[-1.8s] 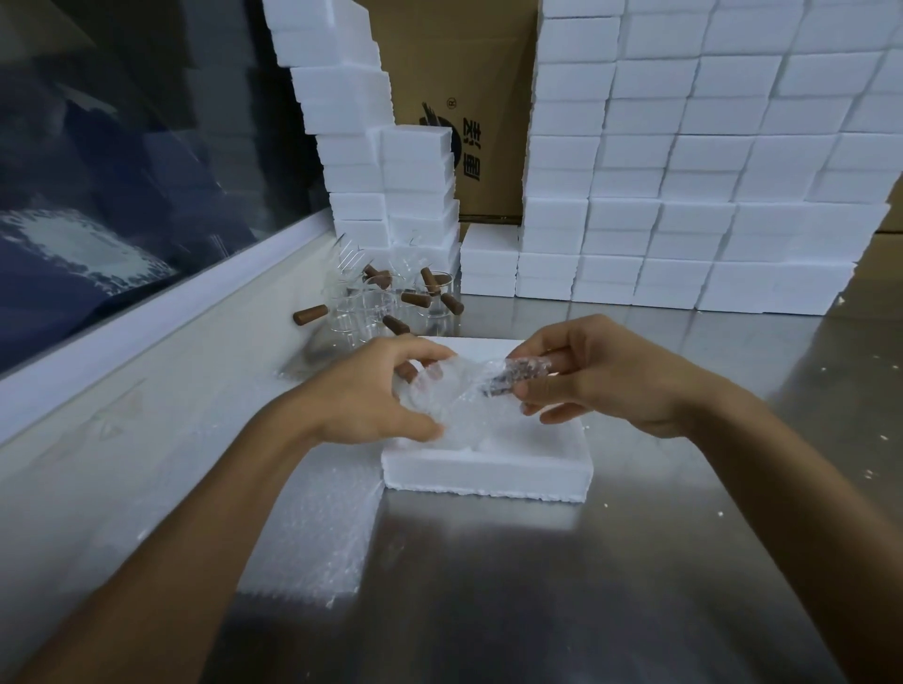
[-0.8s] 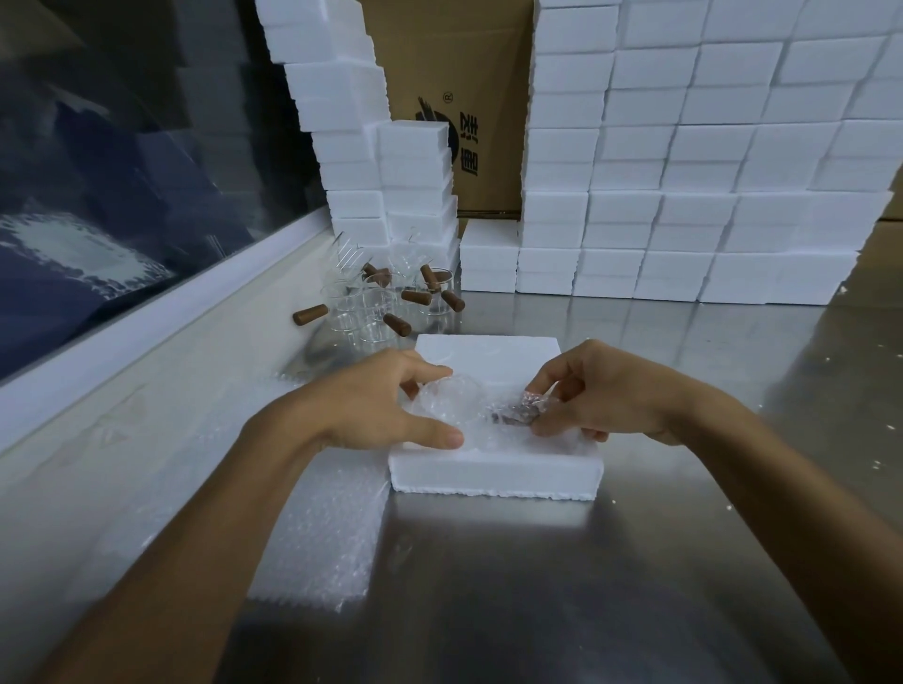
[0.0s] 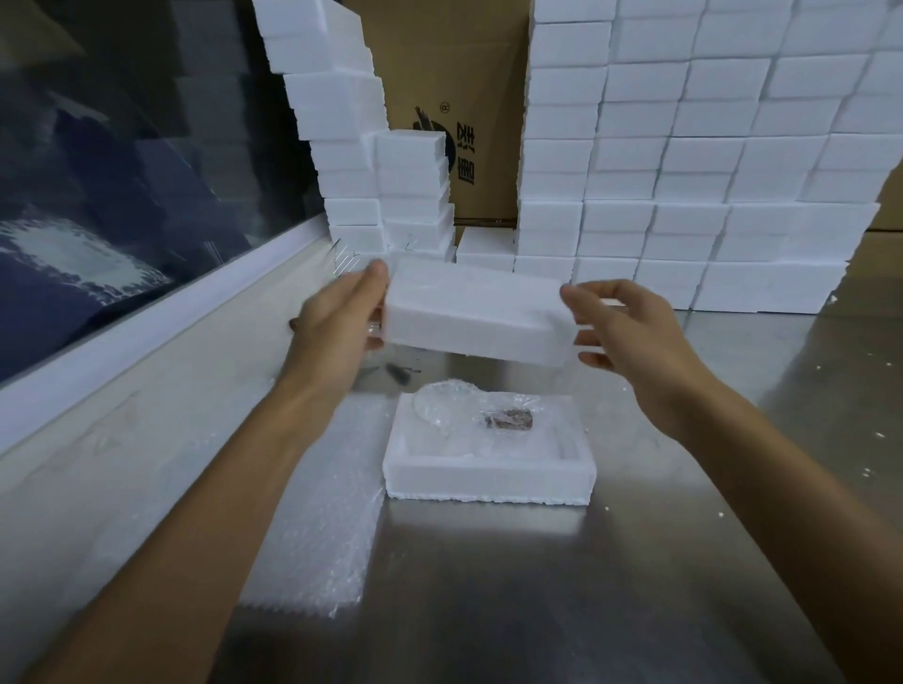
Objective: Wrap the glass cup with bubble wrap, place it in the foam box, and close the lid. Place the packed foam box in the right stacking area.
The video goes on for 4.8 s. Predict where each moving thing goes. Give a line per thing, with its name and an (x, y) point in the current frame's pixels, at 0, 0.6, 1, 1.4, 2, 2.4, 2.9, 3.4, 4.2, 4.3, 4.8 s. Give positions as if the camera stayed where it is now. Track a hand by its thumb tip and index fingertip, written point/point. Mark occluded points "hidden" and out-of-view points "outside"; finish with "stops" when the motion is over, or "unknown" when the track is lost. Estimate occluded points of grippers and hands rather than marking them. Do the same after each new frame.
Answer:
white foam box base: (488, 454) (488, 454) (488, 454) (488, 454) (479, 492) (484, 491) (486, 487) (486, 490) (479, 410) (480, 411) (446, 437)
white foam box lid: (477, 310) (495, 390) (496, 406) (486, 408) (487, 409) (491, 410) (491, 408) (495, 412) (503, 348) (503, 348) (463, 360)
left hand: (373, 259)/(403, 280) (429, 329)/(416, 351) (444, 354)/(422, 363) (437, 343)/(423, 346) (412, 470)/(429, 365) (421, 474)/(428, 369) (421, 474)/(429, 369) (424, 468)/(436, 360) (445, 345)/(430, 309) (454, 339)/(430, 307) (430, 336)/(394, 326)
right hand: (567, 280)/(571, 288) (541, 323)/(560, 366) (536, 341)/(566, 379) (541, 346)/(555, 377) (545, 468)/(553, 360) (554, 476)/(555, 379) (557, 475)/(558, 383) (554, 483)/(565, 391) (556, 430)/(589, 351) (547, 429)/(586, 350) (499, 490)/(516, 358)

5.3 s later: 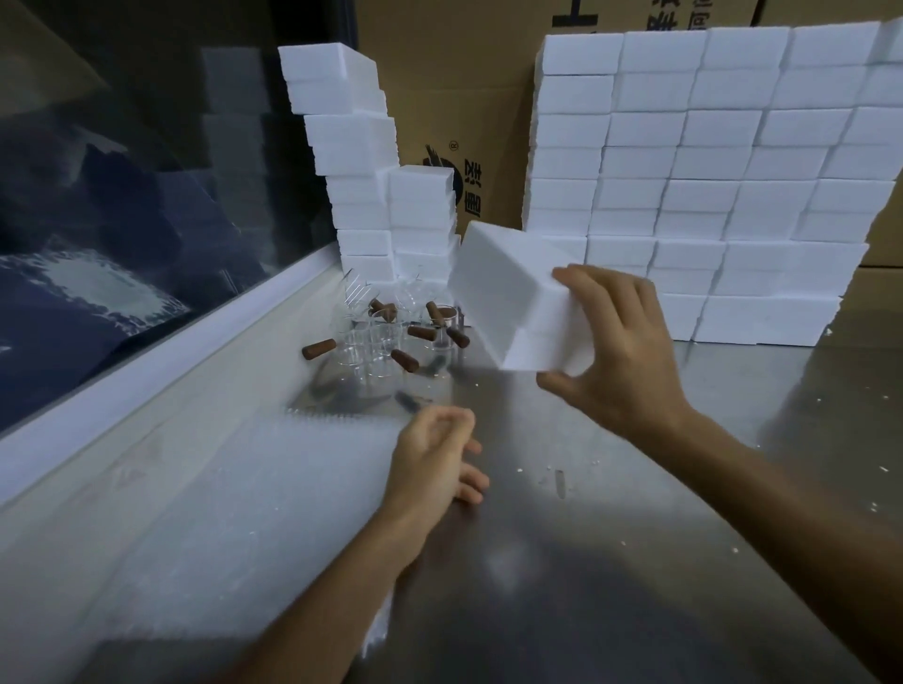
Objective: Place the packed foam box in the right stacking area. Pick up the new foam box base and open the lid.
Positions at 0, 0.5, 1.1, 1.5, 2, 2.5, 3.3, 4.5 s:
white foam box base: (519, 336) (484, 280) (483, 271) (492, 272) stops
white foam box lid: (525, 275) (485, 243) (485, 234) (489, 237) stops
second white foam box base: (422, 214) (422, 214) (422, 214) (422, 214) (432, 206) (445, 195) (503, 442) (509, 509)
second white foam box lid: (420, 183) (420, 183) (420, 183) (420, 183) (432, 173) (445, 161) (506, 386) (476, 415)
left hand: (468, 413)/(469, 417) (469, 430)/(474, 442) (478, 439)/(483, 449) (475, 449)/(475, 460) unknown
right hand: (537, 369)/(564, 276) (496, 306)/(493, 242) (490, 283)/(494, 218) (422, 236)/(449, 167) unknown

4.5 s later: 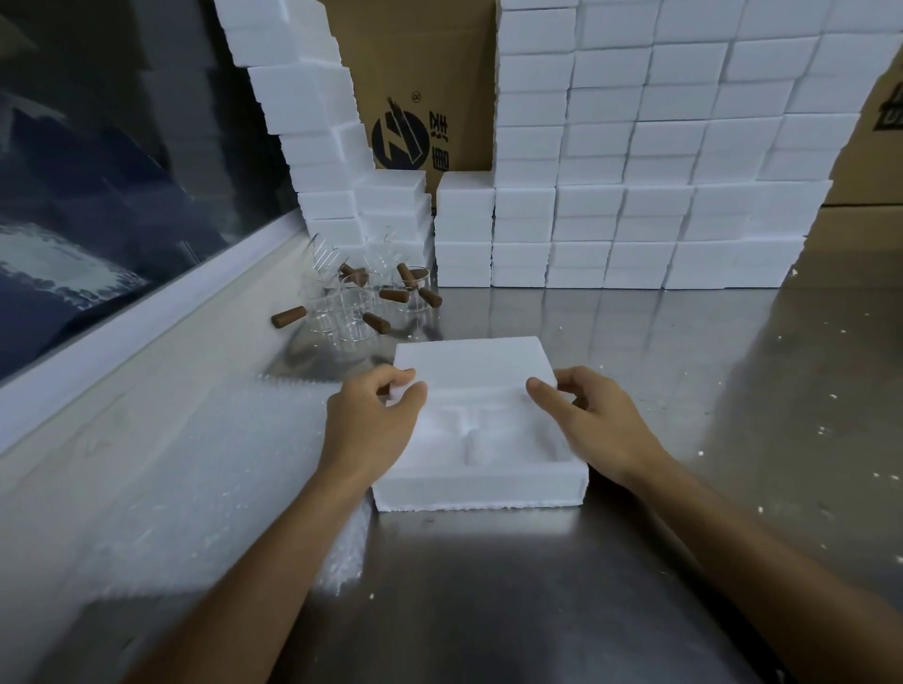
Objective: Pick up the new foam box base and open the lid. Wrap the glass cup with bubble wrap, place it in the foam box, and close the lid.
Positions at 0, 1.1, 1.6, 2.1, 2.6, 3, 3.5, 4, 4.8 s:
glass cup with wooden handle: (344, 317) (344, 317) (340, 319) (348, 313) (416, 307) (443, 359) (488, 339) (489, 349) (502, 329)
clear bubble wrap sheet: (240, 482) (240, 482) (240, 482) (240, 482) (240, 482) (240, 482) (240, 482) (266, 471) (335, 313)
left hand: (419, 381)/(415, 369) (444, 400)/(419, 377) (444, 395)/(415, 371) (445, 394)/(418, 370) (424, 372)/(393, 350) (470, 397)/(428, 306) (316, 369)/(310, 379) (321, 384)/(309, 414) (363, 338)/(368, 338)
right hand: (535, 377)/(536, 383) (519, 370)/(515, 367) (365, 321)/(373, 314) (373, 321)/(368, 304) (443, 317)/(458, 310) (470, 408)/(447, 309) (476, 394)/(502, 334) (473, 405)/(491, 342) (490, 382)/(508, 320)

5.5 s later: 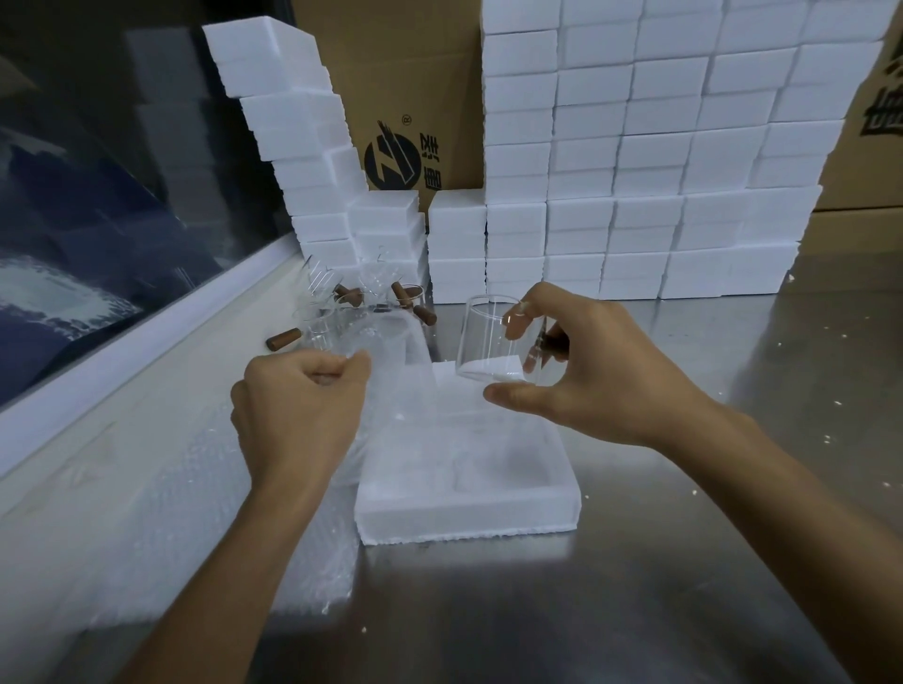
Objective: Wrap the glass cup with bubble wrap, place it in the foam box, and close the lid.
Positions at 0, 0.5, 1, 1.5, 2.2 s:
glass cup with wooden handle: (495, 338) (465, 319) (466, 352) (467, 361) (474, 362)
clear bubble wrap sheet: (370, 381) (373, 327) (410, 323) (419, 328) (425, 340)
left hand: (367, 344)/(361, 355) (387, 387)/(378, 321) (451, 402)/(434, 310) (451, 423)/(447, 298) (486, 437)/(505, 316)
right hand: (479, 395)/(508, 338) (483, 336)/(510, 350) (480, 302)/(430, 324) (484, 325)/(447, 328) (467, 359)/(451, 358)

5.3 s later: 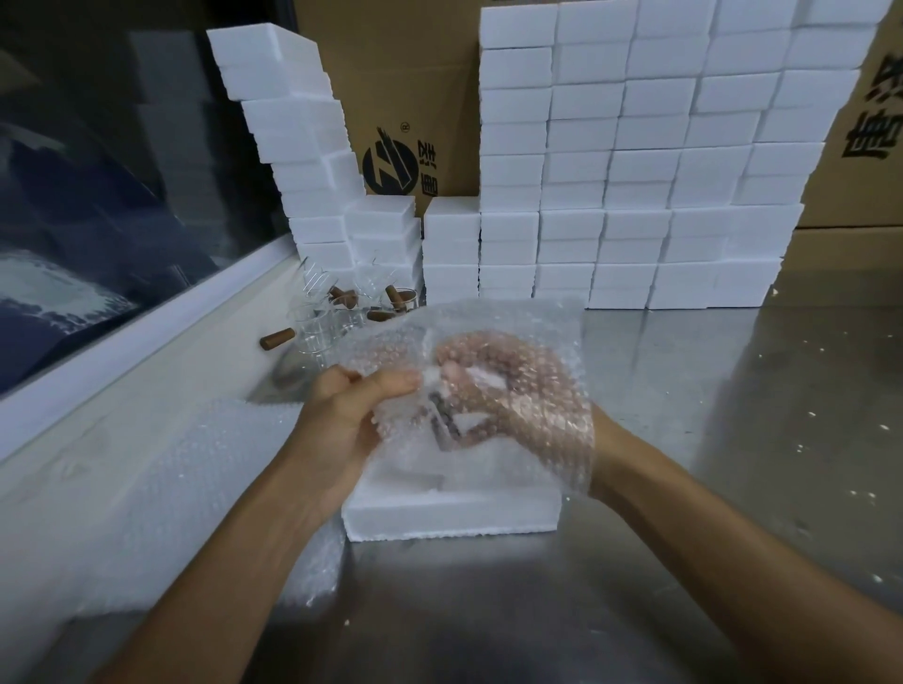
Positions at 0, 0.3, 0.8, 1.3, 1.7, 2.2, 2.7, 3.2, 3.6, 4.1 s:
glass cup with wooden handle: (412, 388) (365, 374) (406, 371) (440, 399) (423, 383) (418, 394) (418, 404) (415, 407) (413, 392) (416, 385)
clear bubble wrap sheet: (473, 388) (407, 324) (448, 299) (475, 325) (447, 313) (434, 326) (439, 340) (417, 382) (415, 379) (416, 371)
left hand: (421, 381)/(421, 357) (371, 354)/(367, 338) (410, 365)/(398, 351) (448, 389)/(451, 369) (382, 331)/(411, 333) (364, 336)/(398, 372) (354, 337)/(377, 345) (354, 342)/(396, 346) (332, 334)/(393, 332) (346, 330)/(397, 317)
right hand: (457, 387)/(440, 402) (545, 282)/(539, 287) (494, 329)/(494, 335) (511, 308)/(512, 321) (469, 345)/(481, 321) (450, 391)/(463, 378) (442, 387)/(472, 356) (453, 376)/(459, 353) (461, 355)/(475, 414) (468, 351)/(479, 394)

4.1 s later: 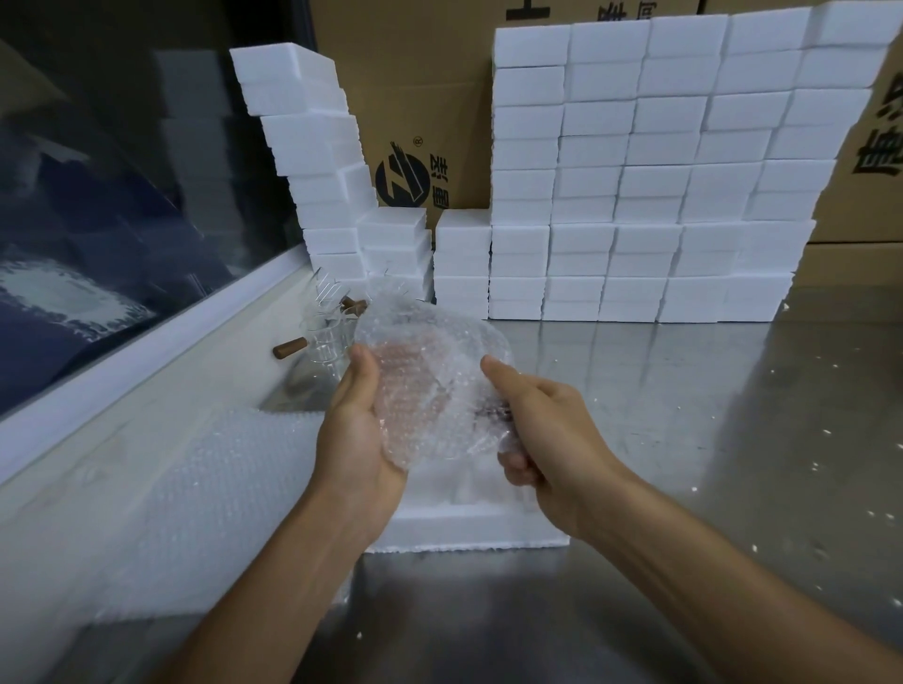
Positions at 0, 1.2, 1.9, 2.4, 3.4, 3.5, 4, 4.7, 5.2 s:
glass cup with wooden handle: (430, 398) (462, 399) (445, 407) (447, 421) (453, 422) (463, 411) (469, 402) (476, 433) (466, 417)
clear bubble wrap sheet: (430, 384) (468, 386) (453, 385) (447, 421) (453, 422) (463, 411) (469, 399) (483, 433) (471, 414)
left hand: (362, 343)/(412, 330) (505, 434)/(480, 427) (479, 416)/(463, 394) (498, 447)/(452, 378) (441, 391)/(455, 368) (442, 403)/(463, 371) (443, 379)/(468, 357) (455, 440)/(492, 401) (458, 471)/(464, 375)
right hand: (481, 364)/(493, 407) (504, 341)/(517, 388) (478, 365)/(479, 357) (429, 437)/(473, 460) (445, 478)/(452, 444) (449, 467)/(452, 423) (467, 422)/(455, 390) (467, 434)/(446, 435) (473, 463)/(460, 397)

